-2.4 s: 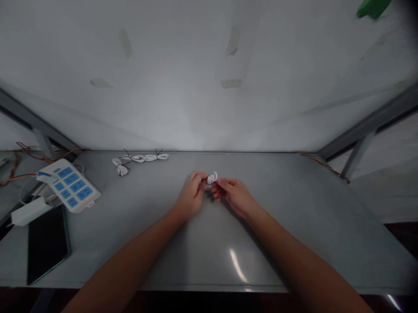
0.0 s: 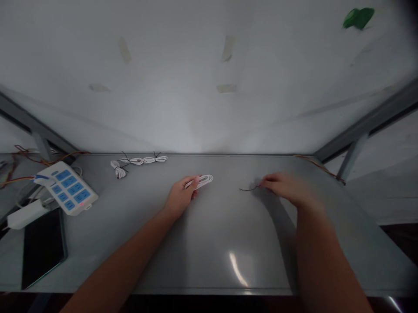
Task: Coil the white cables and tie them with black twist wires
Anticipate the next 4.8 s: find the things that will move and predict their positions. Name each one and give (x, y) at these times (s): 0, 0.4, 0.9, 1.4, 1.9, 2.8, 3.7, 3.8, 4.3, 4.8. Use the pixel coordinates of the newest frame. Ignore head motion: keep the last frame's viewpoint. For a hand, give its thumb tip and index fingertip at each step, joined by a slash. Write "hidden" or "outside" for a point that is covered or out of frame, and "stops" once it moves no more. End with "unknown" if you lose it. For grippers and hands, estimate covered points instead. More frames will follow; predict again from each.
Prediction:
white cable: (201, 182) (205, 189) (249, 165) (259, 170) stops
white cable: (155, 160) (155, 160) (156, 159) (185, 167) (208, 192) (216, 182) (207, 192) (206, 191) (176, 178) (199, 182)
black twist wire: (250, 188) (255, 197) stops
black twist wire: (155, 156) (155, 156) (177, 163) (190, 167) (212, 191) (222, 182) (212, 189) (211, 189) (227, 177) (270, 210)
left hand: (200, 177)/(203, 178) (204, 180)/(203, 187) (160, 168)/(160, 153) (188, 170)/(187, 170) (208, 185)/(206, 175) (209, 187)/(202, 169) (209, 183)/(209, 183) (208, 182)/(206, 184) (180, 169)/(179, 172) (204, 186)/(205, 177)
right hand: (261, 183)/(264, 187) (209, 192)/(201, 180) (256, 167)/(252, 163) (234, 174)/(231, 172) (211, 190)/(209, 192) (220, 183)/(218, 186) (216, 188)/(212, 193) (216, 188)/(210, 192) (242, 171)/(245, 176) (235, 187)/(234, 180)

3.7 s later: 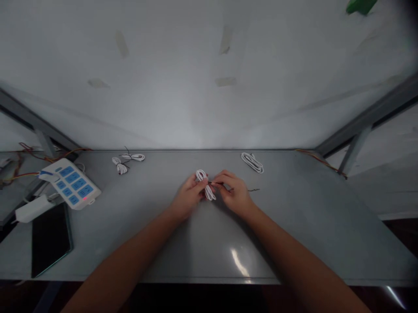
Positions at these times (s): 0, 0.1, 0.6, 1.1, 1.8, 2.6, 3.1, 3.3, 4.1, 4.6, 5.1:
white cable: (206, 185) (205, 184) (176, 173) (198, 176) (244, 160) (247, 164) stops
white cable: (133, 157) (133, 157) (133, 157) (133, 157) (133, 157) (202, 179) (205, 187) (205, 188) (208, 185) (206, 173) (205, 183)
black twist wire: (210, 183) (209, 182) (226, 170) (268, 203) stops
black twist wire: (129, 153) (129, 153) (129, 153) (129, 153) (129, 153) (206, 173) (206, 185) (207, 185) (213, 179) (216, 176) (214, 179)
left hand: (209, 178)/(208, 178) (207, 177)/(206, 179) (180, 164)/(179, 167) (204, 180)/(204, 172) (162, 162)/(156, 150) (200, 181)/(198, 176) (201, 179)/(202, 176) (200, 176)/(202, 175) (205, 183)/(214, 180) (203, 181)/(199, 158) (209, 181)/(210, 184)
right hand: (215, 182)/(212, 188) (216, 182)/(210, 186) (241, 165)/(244, 170) (234, 182)/(233, 175) (245, 169)/(240, 162) (215, 181)/(213, 170) (209, 185)/(207, 186) (211, 187)/(206, 188) (213, 181)/(212, 185) (217, 177)/(216, 182) (213, 181)/(212, 186)

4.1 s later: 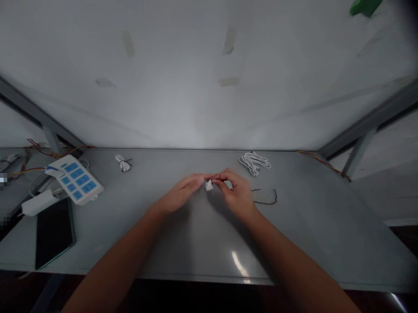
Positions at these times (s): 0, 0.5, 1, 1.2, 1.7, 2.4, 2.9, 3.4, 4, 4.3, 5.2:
white cable: (209, 184) (207, 172) (205, 182) (203, 185) (202, 184) (208, 177) (207, 177) (207, 177) (205, 181) (209, 183) (224, 168)
black twist wire: (214, 179) (217, 175) (215, 178) (214, 179) (213, 178) (216, 176) (208, 181) (208, 181) (209, 181) (220, 174) (257, 196)
left hand: (206, 182)/(215, 179) (204, 179)/(201, 157) (210, 180)/(211, 183) (208, 175)/(209, 184) (208, 176)/(209, 181) (211, 181)/(209, 176) (210, 183)/(205, 177) (209, 182)/(204, 179) (209, 182)/(203, 180) (210, 187)/(210, 181) (170, 166)/(166, 158)
right hand: (214, 180)/(213, 184) (218, 177)/(216, 181) (214, 180)/(213, 185) (214, 180)/(213, 185) (214, 179)/(213, 183) (214, 176)/(215, 180) (210, 185)/(215, 181) (210, 185)/(212, 182) (218, 183)/(213, 183) (231, 172)/(225, 174) (233, 175)/(226, 172)

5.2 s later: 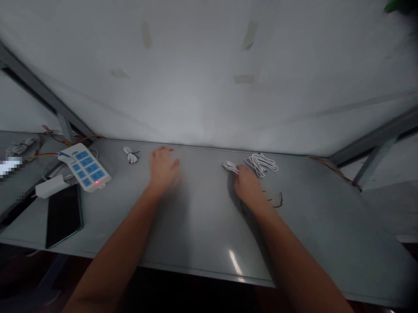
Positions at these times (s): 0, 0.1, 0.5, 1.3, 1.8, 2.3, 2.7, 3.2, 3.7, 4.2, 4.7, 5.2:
white cable: (231, 167) (244, 165) (247, 165) stops
white cable: (131, 155) (140, 154) (176, 153) (214, 175) (215, 180) (211, 173) (213, 173) (220, 180) (212, 177) (192, 167) (209, 180) (209, 177)
black twist wire: (136, 153) (145, 154) (178, 157) (218, 174) (218, 176) (214, 177) (219, 173) (220, 175) (220, 176) (281, 193) stops
left hand: (177, 161)/(173, 153) (154, 156)/(147, 149) (174, 160)/(174, 159) (219, 188)/(215, 174) (223, 195)/(217, 173) (212, 175)/(204, 165) (210, 171)/(210, 166) (227, 198)/(223, 170) (215, 176)/(215, 175) (196, 163)/(198, 164) (218, 189)/(218, 180) (212, 174)/(208, 171)
right hand: (239, 175)/(232, 171) (247, 174)/(244, 168) (231, 173)/(229, 173) (221, 177)/(219, 177) (220, 179)/(219, 182) (222, 180)/(214, 182) (225, 176)/(222, 177) (223, 177)/(223, 179) (223, 180)/(221, 174) (265, 175)/(262, 175) (218, 189)/(209, 173) (213, 177)/(208, 178)

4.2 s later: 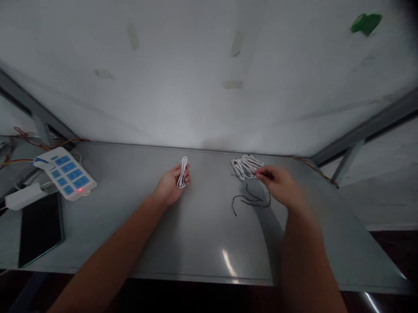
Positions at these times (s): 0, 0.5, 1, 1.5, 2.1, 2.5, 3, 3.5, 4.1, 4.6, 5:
white cable: (183, 172) (200, 184) (202, 181) (186, 175) (191, 180) (199, 181) (196, 175) (190, 172) (192, 172) (203, 179) (198, 177)
left hand: (188, 166)/(190, 167) (210, 192)/(210, 183) (204, 177)/(200, 174) (190, 167)/(186, 167) (197, 174)/(193, 169) (201, 177)/(203, 169) (177, 167)/(178, 159) (113, 155)/(108, 154) (154, 156)/(151, 156) (199, 176)/(198, 176) (199, 178)/(200, 176)
right hand: (255, 176)/(252, 176) (210, 191)/(201, 176) (205, 179)/(200, 181) (233, 168)/(229, 173) (196, 181)/(200, 179) (197, 185)/(202, 181) (217, 167)/(220, 174) (286, 152)/(278, 159) (250, 157)/(247, 161) (209, 176)/(208, 177) (210, 177)/(208, 177)

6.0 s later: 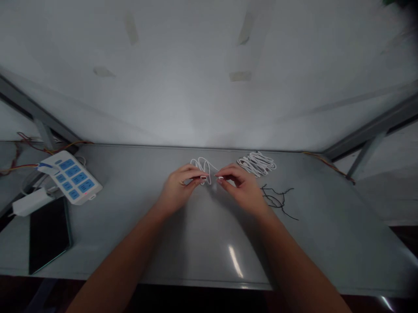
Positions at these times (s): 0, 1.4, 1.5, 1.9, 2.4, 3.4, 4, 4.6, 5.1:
white cable: (203, 170) (212, 181) (212, 182) (208, 179) (210, 182) (193, 169) (193, 167) (216, 177) (212, 176)
black twist wire: (281, 192) (281, 192) (281, 192) (281, 192) (281, 192) (279, 191) (303, 179) (239, 162) (200, 171)
left hand: (205, 179)/(210, 176) (207, 179)/(211, 173) (208, 178)/(213, 173) (206, 172)/(206, 173) (209, 176)/(209, 179) (189, 166)/(190, 170) (189, 165)/(189, 169) (211, 175)/(211, 181) (209, 172)/(206, 179)
right hand: (218, 178)/(216, 177) (216, 168)/(215, 177) (218, 169)/(217, 176) (207, 184)/(207, 175) (213, 173)/(210, 171) (274, 194)/(274, 188) (297, 181)/(301, 184) (245, 162)/(252, 164) (210, 178)/(214, 180)

